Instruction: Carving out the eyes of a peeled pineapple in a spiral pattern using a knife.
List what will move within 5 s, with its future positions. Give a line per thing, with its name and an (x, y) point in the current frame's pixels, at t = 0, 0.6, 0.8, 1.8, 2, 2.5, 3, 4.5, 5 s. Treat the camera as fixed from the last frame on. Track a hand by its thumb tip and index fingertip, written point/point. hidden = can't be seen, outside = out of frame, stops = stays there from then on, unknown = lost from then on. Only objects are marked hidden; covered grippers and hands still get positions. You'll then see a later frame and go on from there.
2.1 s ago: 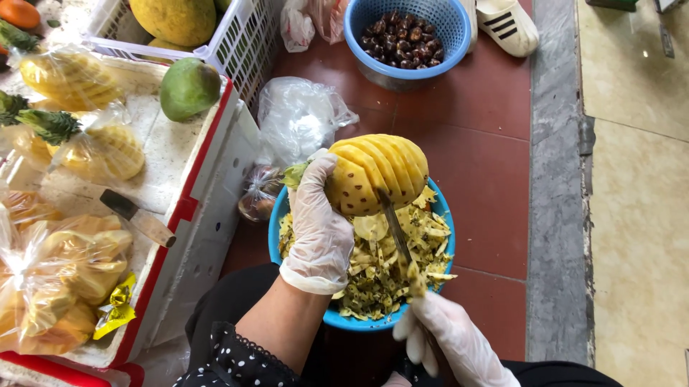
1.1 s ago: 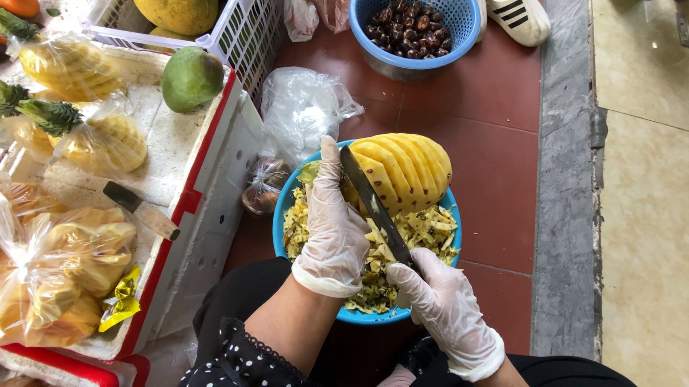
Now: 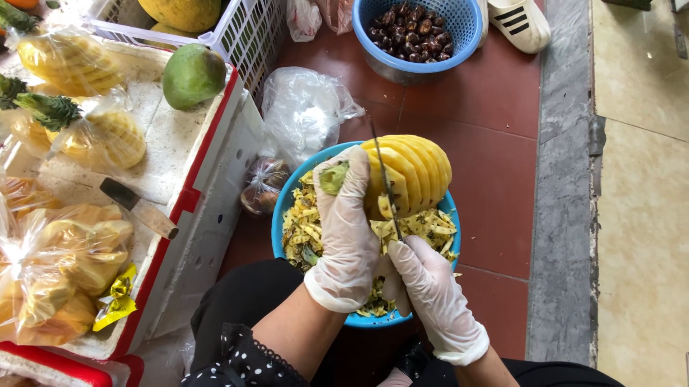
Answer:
peeled spiral-cut pineapple: (403, 175) (398, 181) (397, 182) (406, 188) (406, 187) (378, 187) (368, 189) (486, 235) (499, 244)
long dark-bladed knife: (392, 207) (412, 220) (411, 221) (405, 208) (403, 201) (481, 225) (448, 231) (578, 218) (547, 232)
left hand: (357, 155)/(353, 155) (333, 141)/(358, 151) (334, 140)/(353, 151) (353, 149)/(357, 157) (362, 152)/(360, 159) (342, 158)/(327, 154) (318, 148)/(299, 153) (435, 188)/(436, 184) (525, 233)/(456, 181)
right hand: (396, 242)/(388, 274) (431, 257)/(388, 300) (430, 255)/(389, 298) (423, 233)/(386, 280) (421, 225)/(383, 271) (487, 246)/(443, 268) (459, 246)/(467, 265) (564, 253)/(506, 222) (568, 237)/(501, 251)

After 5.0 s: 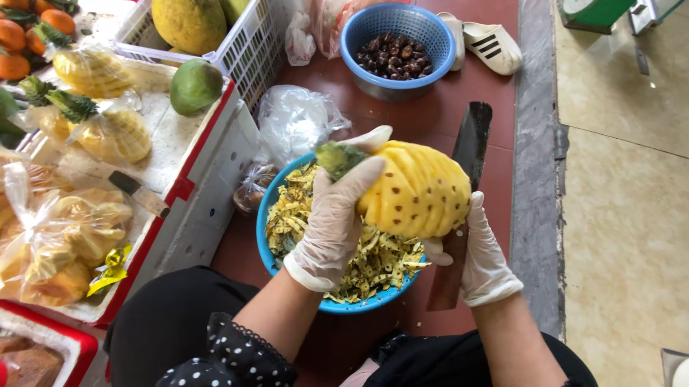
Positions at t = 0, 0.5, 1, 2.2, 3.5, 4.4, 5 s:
peeled spiral-cut pineapple: (411, 189) (358, 198) (345, 192) (341, 188) (344, 193) (344, 191) (344, 185)
long dark-bladed knife: (462, 188) (414, 211) (350, 240) (350, 239) (372, 226) (408, 215) (367, 241)
left hand: (397, 151)/(368, 133) (309, 180)/(318, 167) (297, 179)/(308, 159) (291, 182)/(298, 160) (294, 178)/(304, 164) (300, 177)/(312, 163) (294, 177)/(305, 161)
right hand: (478, 191)/(427, 208) (419, 248)/(391, 279) (360, 280)/(369, 291) (361, 280)/(365, 303) (389, 256)/(361, 305) (412, 249)/(386, 287) (381, 284)/(384, 301)

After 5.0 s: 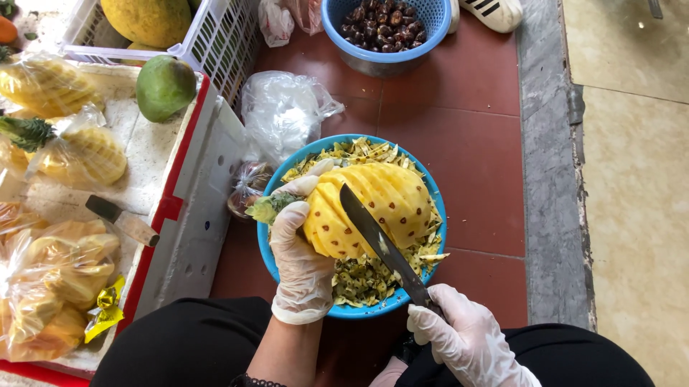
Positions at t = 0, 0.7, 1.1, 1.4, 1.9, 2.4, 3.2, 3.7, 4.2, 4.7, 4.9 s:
peeled spiral-cut pineapple: (366, 210) (386, 217) (372, 219) (372, 219) (377, 224) (375, 220) (366, 221) (374, 223) (367, 217) stops
long dark-bladed knife: (391, 257) (390, 241) (422, 257) (418, 256) (416, 246) (459, 224) (390, 272) (389, 249) (413, 257) (409, 238) (414, 239)
left hand: (304, 208)/(315, 185) (325, 221)/(331, 193) (310, 211)/(322, 189) (308, 210)/(324, 188) (319, 215)/(334, 187) (326, 217)/(339, 180) (300, 217)/(318, 173) (316, 226)/(323, 198) (306, 207)/(318, 181) (323, 207)/(339, 182) (333, 208)/(336, 186)
right hand: (415, 308)/(419, 323) (407, 293)/(403, 316) (447, 300)/(412, 349) (442, 299)/(411, 338) (439, 289)/(410, 348) (474, 271)/(433, 323) (414, 326)/(417, 344) (407, 300)/(402, 334) (440, 304)/(409, 311) (432, 271)/(407, 332) (438, 277)/(414, 336)

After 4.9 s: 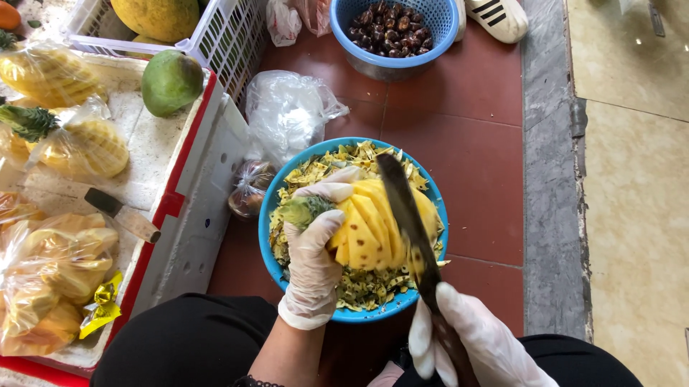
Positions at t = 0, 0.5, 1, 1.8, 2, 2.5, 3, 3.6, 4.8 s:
peeled spiral-cut pineapple: (380, 224) (369, 215) (376, 218) (365, 214) (363, 215) (370, 224) (371, 222) (377, 224) (370, 226)
long dark-bladed knife: (419, 247) (402, 268) (394, 253) (405, 270) (406, 268) (402, 265) (396, 263) (397, 256) (428, 264)
left hand: (341, 214)/(345, 191) (308, 200)/(316, 183) (314, 203)/(332, 182) (304, 203)/(315, 185) (302, 202)/(310, 186) (310, 203)/(325, 187) (309, 207)/(318, 183) (300, 218)/(298, 185) (313, 203)/(326, 187)
right hand: (441, 286)/(415, 344) (427, 316)/(425, 338) (410, 296)/(411, 321) (431, 321)/(429, 334) (434, 322)/(431, 334) (426, 316)/(426, 336) (418, 313)/(417, 339) (414, 300)/(409, 323) (453, 301)/(420, 352)

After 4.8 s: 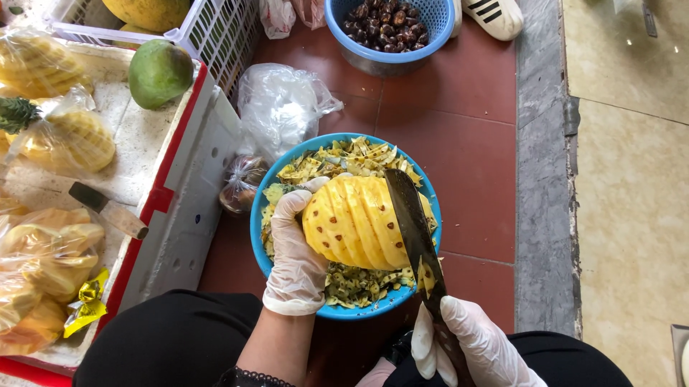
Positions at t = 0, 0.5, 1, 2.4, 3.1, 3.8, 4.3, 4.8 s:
peeled spiral-cut pineapple: (365, 223) (369, 221) (379, 225) (346, 214) (349, 221) (352, 225) (358, 222) (336, 216)
long dark-bladed knife: (423, 261) (419, 249) (422, 243) (405, 267) (436, 267) (430, 269) (435, 257) (411, 269)
left hand: (308, 199)/(320, 183) (312, 199)/(327, 182) (330, 208)/(340, 186) (291, 196)/(300, 181) (293, 193)/(308, 178) (298, 194)/(313, 180) (303, 204)/(316, 181) (280, 204)/(282, 176)
right hand: (448, 299)/(415, 350) (443, 290)/(410, 340) (445, 280)/(413, 332) (426, 311)/(428, 326) (461, 308)/(440, 343) (456, 309)/(438, 357) (456, 293)/(435, 344) (429, 316)/(431, 340)

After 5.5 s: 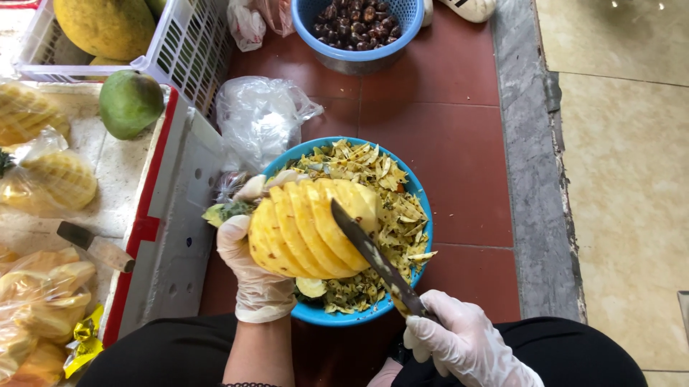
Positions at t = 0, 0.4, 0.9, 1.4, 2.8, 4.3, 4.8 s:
peeled spiral-cut pineapple: (313, 228) (314, 231) (318, 235) (324, 237) (320, 240) (322, 233) (326, 217)
long dark-bladed knife: (388, 273) (386, 281) (374, 266) (419, 272) (400, 260) (440, 268) (363, 303)
left hand: (257, 219)/(258, 190) (262, 215)/(262, 187) (267, 216)/(269, 188) (267, 215)/(267, 187) (272, 214)/(273, 186) (270, 214)/(272, 186) (264, 221)/(272, 193)
right hand: (410, 317)/(416, 338) (413, 324)/(421, 344) (397, 305)/(402, 330) (443, 305)/(406, 296) (416, 302)/(418, 325) (447, 297)/(432, 327) (383, 348)/(403, 342)

